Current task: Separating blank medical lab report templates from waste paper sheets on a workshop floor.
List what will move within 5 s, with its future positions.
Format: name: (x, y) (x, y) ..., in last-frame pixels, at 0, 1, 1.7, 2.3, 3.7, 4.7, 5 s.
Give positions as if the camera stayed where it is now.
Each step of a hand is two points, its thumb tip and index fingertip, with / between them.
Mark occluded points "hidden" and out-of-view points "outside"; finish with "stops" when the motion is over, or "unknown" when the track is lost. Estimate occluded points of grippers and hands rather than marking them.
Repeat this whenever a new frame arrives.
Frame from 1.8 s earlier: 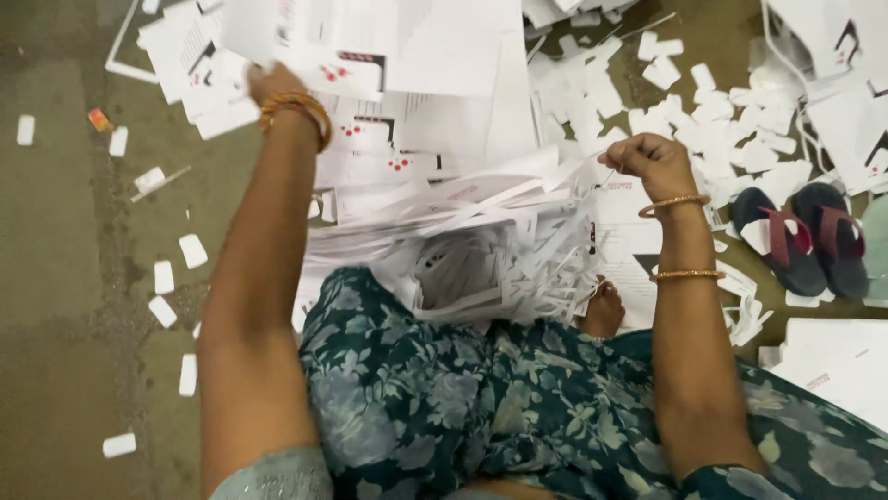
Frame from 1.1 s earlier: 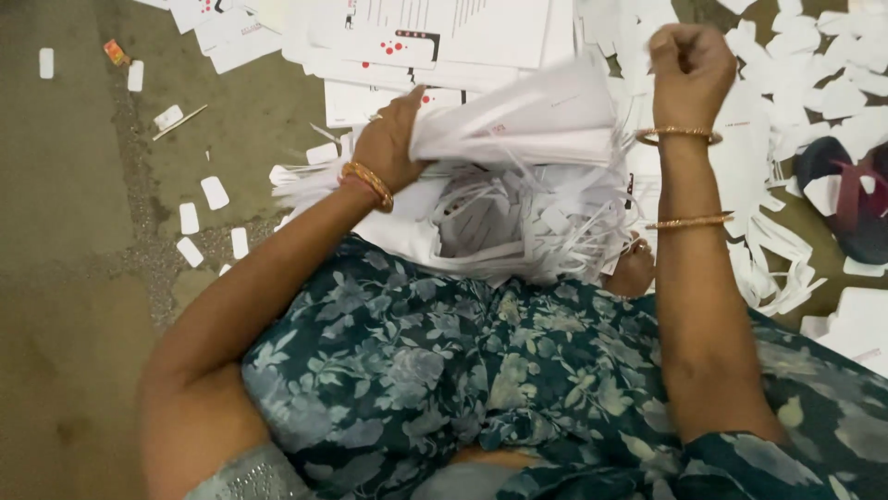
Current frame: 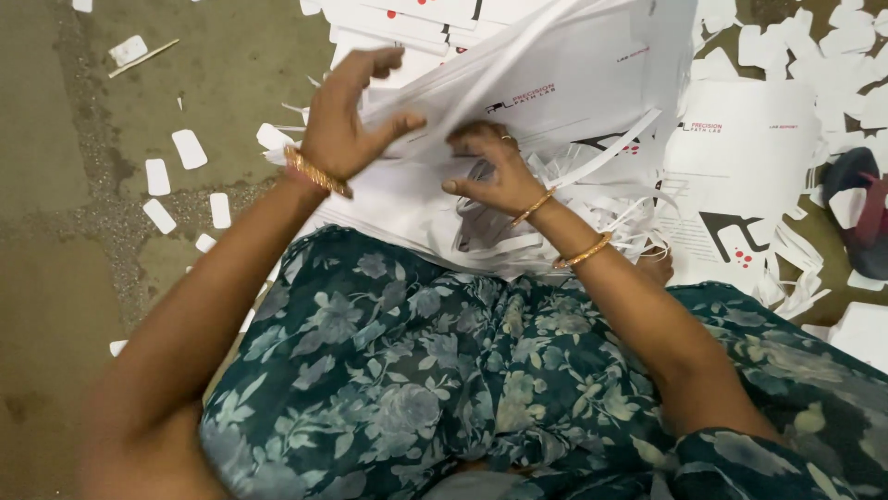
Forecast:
thick stack of printed sheets: (555, 83) (520, 89) (522, 93) (509, 108) (507, 107) (513, 124) (514, 133)
bundle of waste paper strips: (513, 222) (450, 219) (440, 205) (435, 194) (419, 200) (430, 224) (426, 229)
left hand: (427, 129)/(402, 61) (381, 199)/(385, 175) (382, 170)/(384, 158) (394, 192)/(400, 187) (378, 184)/(375, 177) (416, 201)/(420, 202) (416, 208)/(423, 209)
right hand: (447, 193)/(451, 151) (464, 189)/(447, 163) (423, 208)/(446, 131) (446, 179)/(445, 163) (440, 190)/(436, 163) (443, 198)/(440, 185) (441, 197)/(443, 184)

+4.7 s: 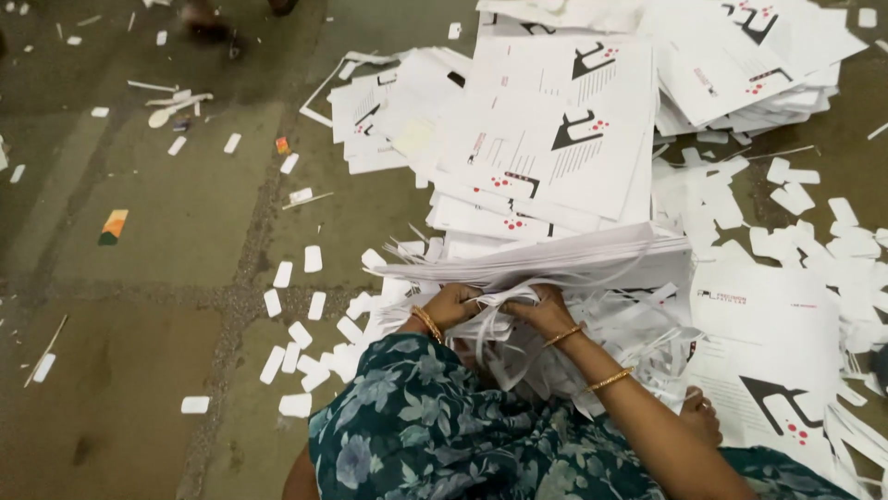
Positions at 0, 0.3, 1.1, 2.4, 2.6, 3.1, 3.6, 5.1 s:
thick stack of printed sheets: (569, 261) (568, 266) (556, 244) (561, 239) (561, 239) (562, 247) (563, 243) (573, 232)
bundle of waste paper strips: (497, 312) (494, 317) (486, 300) (484, 302) (492, 303) (492, 316) (492, 310) (493, 281)
left hand: (482, 309)/(485, 312) (482, 315)/(487, 318) (468, 274)/(466, 273) (464, 293)/(461, 292) (480, 313)/(475, 297) (484, 324)/(483, 328) (472, 320)/(479, 323) (480, 321)/(475, 282)
right hand: (506, 308)/(505, 298) (505, 307)/(507, 299) (500, 304)/(493, 286) (497, 294)/(501, 285) (498, 290)/(505, 284) (493, 293)/(502, 291) (487, 310)/(490, 291) (503, 281)/(512, 262)

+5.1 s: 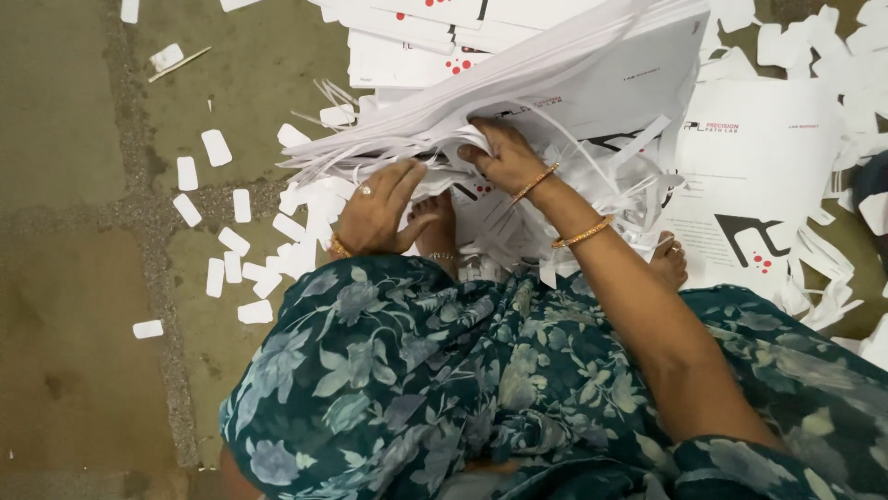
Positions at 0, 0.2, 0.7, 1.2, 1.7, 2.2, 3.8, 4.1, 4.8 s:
thick stack of printed sheets: (541, 81) (542, 80) (546, 82) (547, 79) (480, 182) stops
bunch of die-cut lab report templates: hidden hidden hidden hidden (441, 169) (446, 151) outside outside (758, 234)
bundle of waste paper strips: (444, 156) (444, 157) (444, 150) (455, 152) (501, 148) (568, 135) (792, 194) outside outside
left hand: (434, 213)/(419, 165) (416, 192)/(418, 166) (412, 184)/(417, 182) (415, 186)/(417, 177) (394, 206)/(376, 190) (440, 52)/(407, 54) unknown
right hand: (458, 151)/(466, 123) (459, 153)/(459, 127) (471, 144)/(470, 124) (459, 184)/(465, 123) (506, 152)/(509, 116) (541, 105)/(527, 96) outside outside outside

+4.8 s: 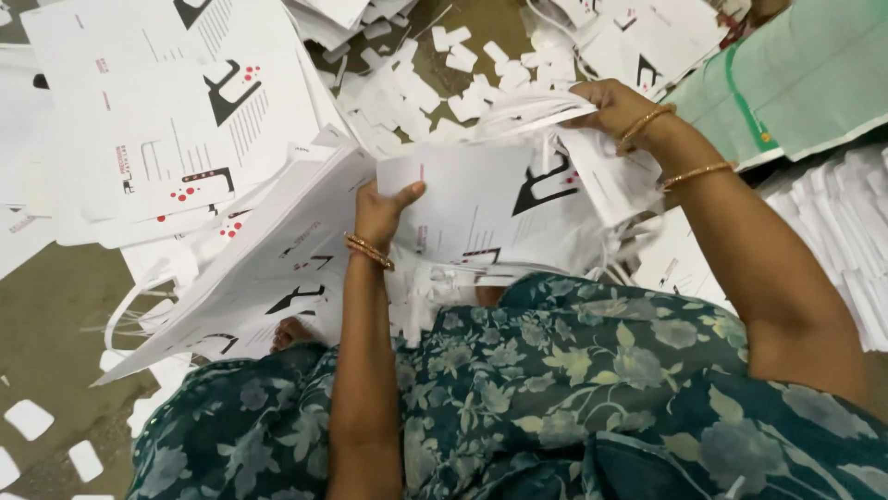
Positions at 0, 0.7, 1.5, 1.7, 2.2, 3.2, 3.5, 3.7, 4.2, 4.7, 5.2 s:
bunch of die-cut lab report templates: (486, 201) (490, 233) (543, 90) outside outside (721, 60) (523, 136) (459, 171) (455, 208) (455, 200) (446, 201)
bundle of waste paper strips: (569, 132) (515, 141) (490, 199) (479, 192) (485, 201) (505, 201) (496, 182) stops
left hand: (424, 184)/(417, 173) (468, 206)/(455, 146) (442, 230)/(440, 224) (434, 258)/(422, 256) (458, 237)/(432, 217) (490, 258)/(470, 208) (461, 146)/(397, 104) (457, 144)/(433, 123) (463, 172)/(458, 162) (463, 173)/(468, 169) (455, 173)/(462, 154)
right hand: (560, 128)/(550, 110) (511, 152)/(501, 100) outside outside outside outside (644, 22)/(643, 23) (572, 97)/(574, 92) (553, 143)/(558, 114) (538, 133)/(546, 116) (550, 119)/(583, 104)

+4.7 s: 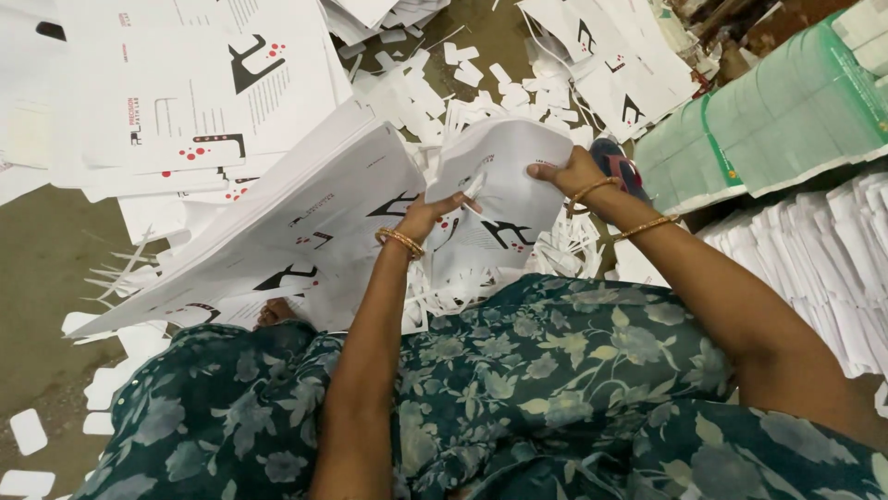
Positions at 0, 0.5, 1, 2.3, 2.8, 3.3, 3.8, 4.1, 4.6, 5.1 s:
thick stack of printed sheets: (284, 236) (284, 236) (284, 236) (328, 240) (281, 244) (322, 216) (302, 217) (260, 209) (191, 308) (191, 308)
bunch of die-cut lab report templates: (497, 194) (499, 191) (460, 93) (806, 211) (732, 294) (661, 255) stops
large printed sheets with window cutout: hidden hidden hidden hidden hidden hidden hidden (312, 199) (308, 190) (321, 126)
left hand: (463, 199)/(466, 197) (461, 196)/(465, 182) (393, 166)/(421, 155) (365, 182)/(314, 131) (248, 238)/(214, 221) (272, 214)/(237, 180) (342, 200)/(296, 171) (320, 203)/(318, 197) (303, 182)/(292, 178) (226, 17)/(200, 12)
right hand: (530, 171)/(537, 159) (542, 161)/(569, 152) (516, 141)/(510, 128) (752, 277)/(756, 264) (736, 359)/(735, 357) (640, 266)/(653, 252) (468, 146)/(459, 98) (373, 185)/(338, 134) (399, 168)/(380, 130) (412, 137)/(410, 127)

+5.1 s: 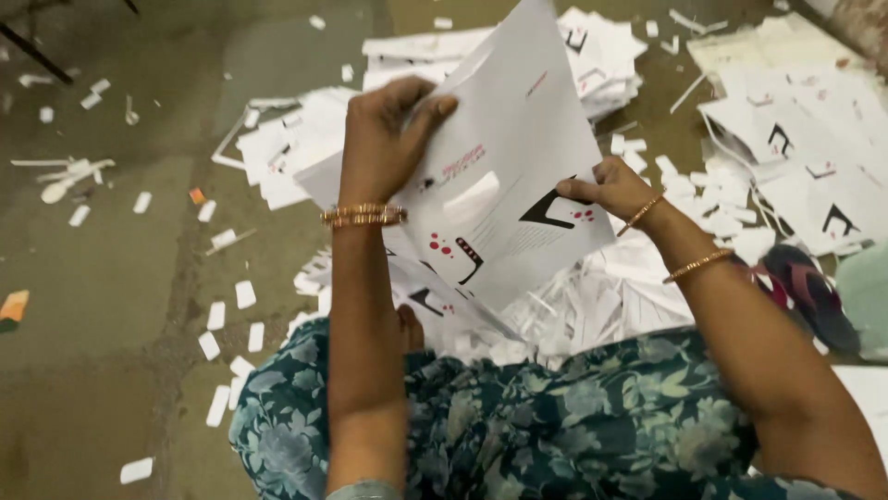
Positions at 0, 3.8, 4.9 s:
thick stack of printed sheets: (430, 299) (430, 268) (410, 289)
large printed sheets with window cutout: (493, 174) (389, 174) (389, 174)
left hand: (453, 98)/(439, 93) (394, 293)/(374, 224) (413, 263)/(412, 267)
right hand: (562, 195)/(565, 187) (668, 141)/(660, 136) (465, 235)/(472, 231)

